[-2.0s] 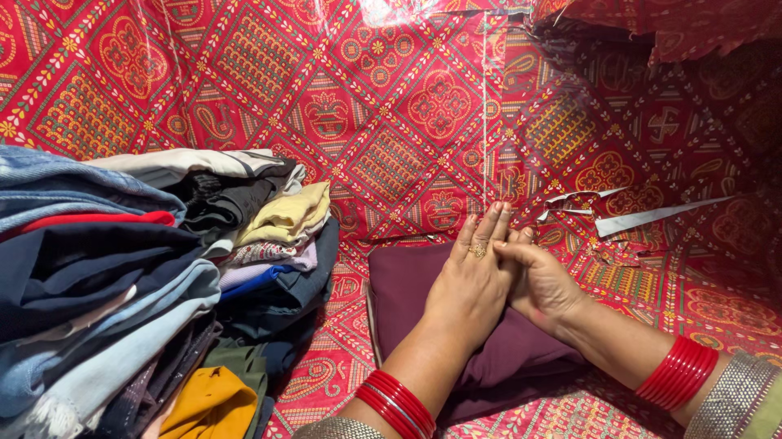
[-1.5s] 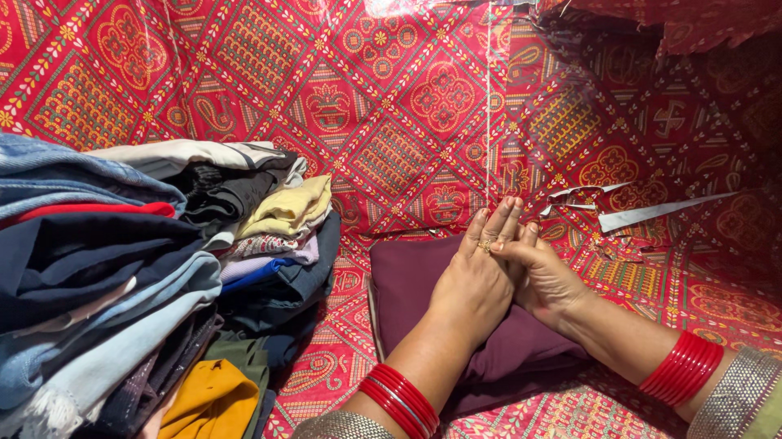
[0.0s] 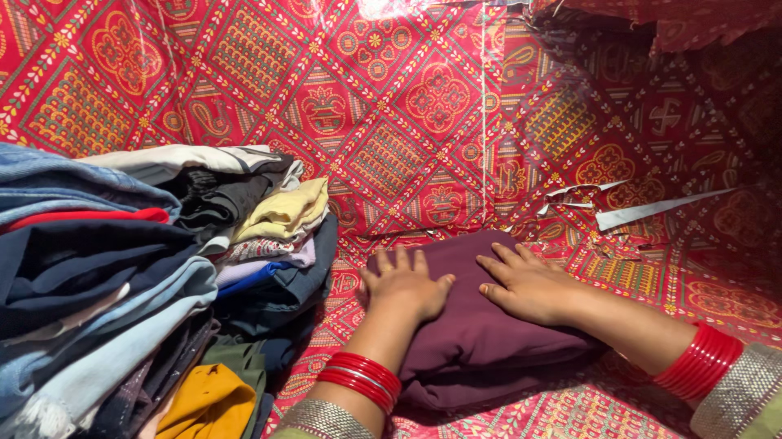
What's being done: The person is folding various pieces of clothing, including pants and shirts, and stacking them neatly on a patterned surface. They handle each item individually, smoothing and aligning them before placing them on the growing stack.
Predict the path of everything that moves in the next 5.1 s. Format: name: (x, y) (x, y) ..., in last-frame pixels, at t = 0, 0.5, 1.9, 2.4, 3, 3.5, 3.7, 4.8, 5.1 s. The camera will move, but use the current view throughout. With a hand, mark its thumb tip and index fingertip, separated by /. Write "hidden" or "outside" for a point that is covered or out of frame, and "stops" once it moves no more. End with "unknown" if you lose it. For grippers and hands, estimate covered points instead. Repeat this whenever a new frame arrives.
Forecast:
folded maroon garment: (474, 323) (492, 311) (486, 311) (488, 310) (515, 281) (705, 311) (706, 282) (532, 233) (506, 253)
left hand: (450, 277)/(416, 247) (396, 279)/(365, 239) (392, 286)/(365, 247) (391, 286)/(363, 247) (448, 249)/(433, 152) (577, 191)/(589, 142) (568, 194)/(603, 138) (482, 163)/(497, 124) (451, 209)/(460, 193)
right hand: (488, 291)/(487, 259) (521, 259)/(532, 246) (512, 247)/(507, 267) (516, 268)/(510, 285) (532, 244)/(512, 190) (602, 229)/(581, 190) (602, 230)/(576, 153) (580, 186)/(578, 128) (534, 219)/(516, 189)

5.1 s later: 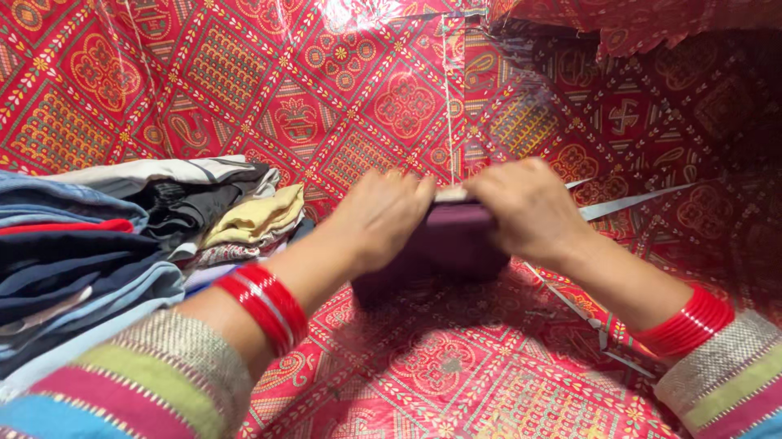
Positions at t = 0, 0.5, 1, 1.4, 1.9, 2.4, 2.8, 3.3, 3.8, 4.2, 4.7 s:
folded maroon garment: (440, 248) (489, 355) (469, 393) (469, 393) (469, 393) (469, 393) (469, 393) (469, 393) (467, 402) (473, 410) (465, 398)
folded beige pants: (450, 194) (454, 285) (453, 305) (461, 303) (462, 295) (460, 304) (469, 318) (467, 319) (461, 320) (463, 319) (451, 302)
left hand: (410, 211)/(417, 195) (422, 357)/(431, 326) (399, 221)/(396, 218) (406, 253)/(380, 250) (406, 248)/(372, 229) (397, 261)/(362, 228) (384, 272)/(381, 265) (357, 280)/(357, 283) (379, 286)/(359, 283) (380, 291)/(368, 297) (359, 265)/(362, 255)
right hand: (486, 216)/(465, 189) (531, 333)/(490, 307) (506, 233)/(507, 226) (489, 256)/(495, 257) (494, 232)/(494, 218) (484, 257)/(487, 223) (509, 255)/(509, 248) (519, 267)/(510, 270) (491, 277)/(476, 258) (491, 270)/(482, 250) (502, 235)/(496, 220)

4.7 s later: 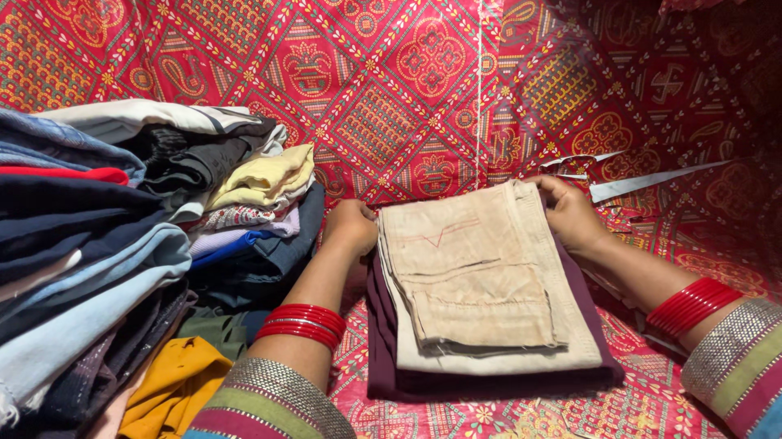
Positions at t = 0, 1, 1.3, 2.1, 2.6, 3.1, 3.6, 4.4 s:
folded beige pants: (479, 278) (487, 292) stops
left hand: (364, 232)/(367, 220) (465, 257)/(434, 225) unknown
right hand: (521, 208)/(516, 191) (475, 255)/(476, 222) (475, 258)/(479, 224) (457, 300)/(434, 286) (456, 324)/(418, 294) (457, 331)/(414, 314) (461, 335)/(414, 330) (471, 344)/(394, 334)

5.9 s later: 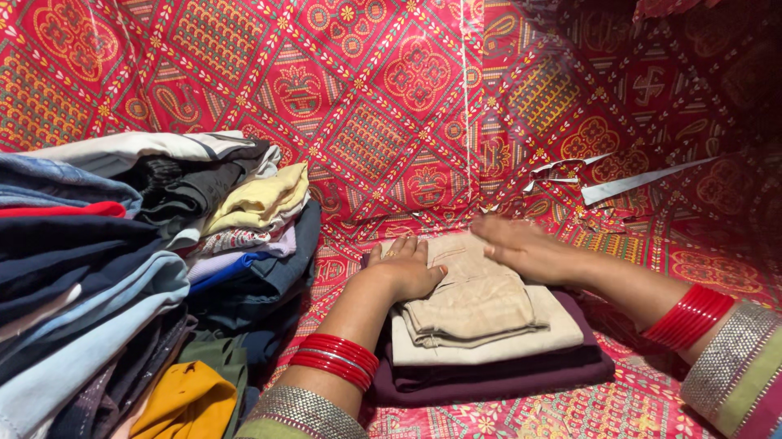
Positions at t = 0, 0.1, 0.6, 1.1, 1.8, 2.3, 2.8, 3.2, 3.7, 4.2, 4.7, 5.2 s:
folded maroon garment: (489, 376) (489, 376) (489, 376) (480, 379) (469, 352) (471, 349) stops
folded beige pants: (474, 298) (474, 298) (468, 292) (469, 297) (456, 277) stops
right hand: (485, 247)/(473, 215) (484, 252)/(473, 225) (512, 222)/(522, 222) (505, 241)/(514, 256) (497, 230)/(508, 218) (502, 225)/(501, 227) (487, 242)/(502, 221) (497, 237)/(519, 223) (481, 248)/(500, 226) (474, 233)/(473, 203) (466, 274)/(457, 249) (466, 277)/(449, 252)

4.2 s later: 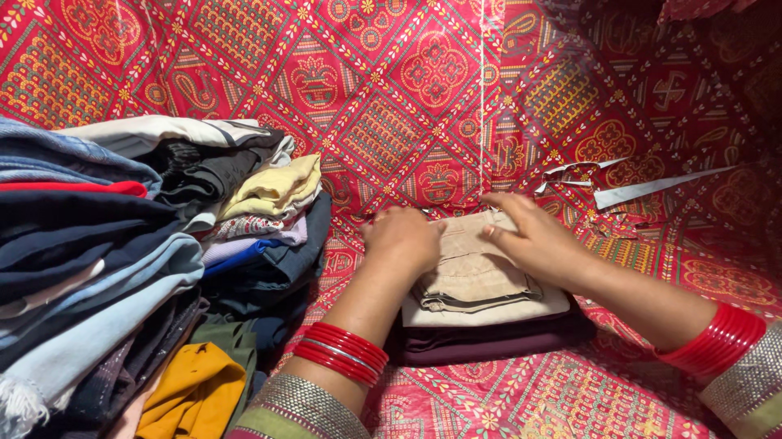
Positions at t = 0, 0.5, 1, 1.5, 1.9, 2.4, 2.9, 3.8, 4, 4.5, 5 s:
left hand: (445, 225)/(409, 221) (464, 270)/(439, 246) (472, 276)/(439, 246) unknown
right hand: (486, 231)/(485, 201) (475, 271)/(467, 246) (475, 274)/(459, 249) (465, 282)/(457, 264) (467, 280)/(466, 258) (469, 280)/(450, 251) (470, 279)/(459, 254) (474, 268)/(470, 249) (479, 269)/(467, 260) (492, 260)/(478, 252) (497, 270)/(466, 274)

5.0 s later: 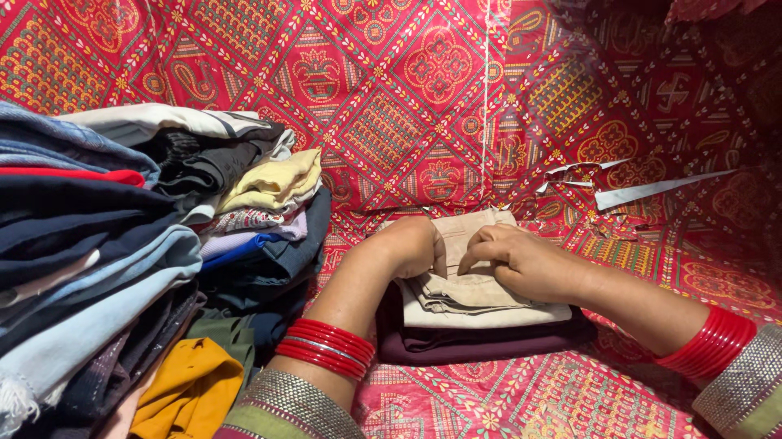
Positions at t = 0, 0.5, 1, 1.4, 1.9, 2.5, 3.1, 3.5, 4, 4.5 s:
folded beige pants: (466, 270) (466, 270) (466, 270) (466, 270) (466, 270) (466, 270) (466, 270) (466, 270) (502, 279) (493, 272)
left hand: (417, 265)/(443, 272) (457, 284)/(437, 275) (450, 309)/(430, 274) (449, 307)/(434, 275) (467, 246)/(445, 241) (491, 265)/(456, 242) (496, 271)/(467, 273) (497, 274)/(484, 265) (480, 288)/(480, 270) (440, 244)/(454, 235)
right hand: (501, 269)/(470, 272) (490, 283)/(472, 284) (491, 282)/(467, 266) (492, 281)/(480, 279) (490, 265)/(474, 260) (503, 255)/(477, 244) (507, 256)/(483, 246) (516, 273)/(488, 254) (526, 293)/(488, 262) (514, 265)/(491, 251)

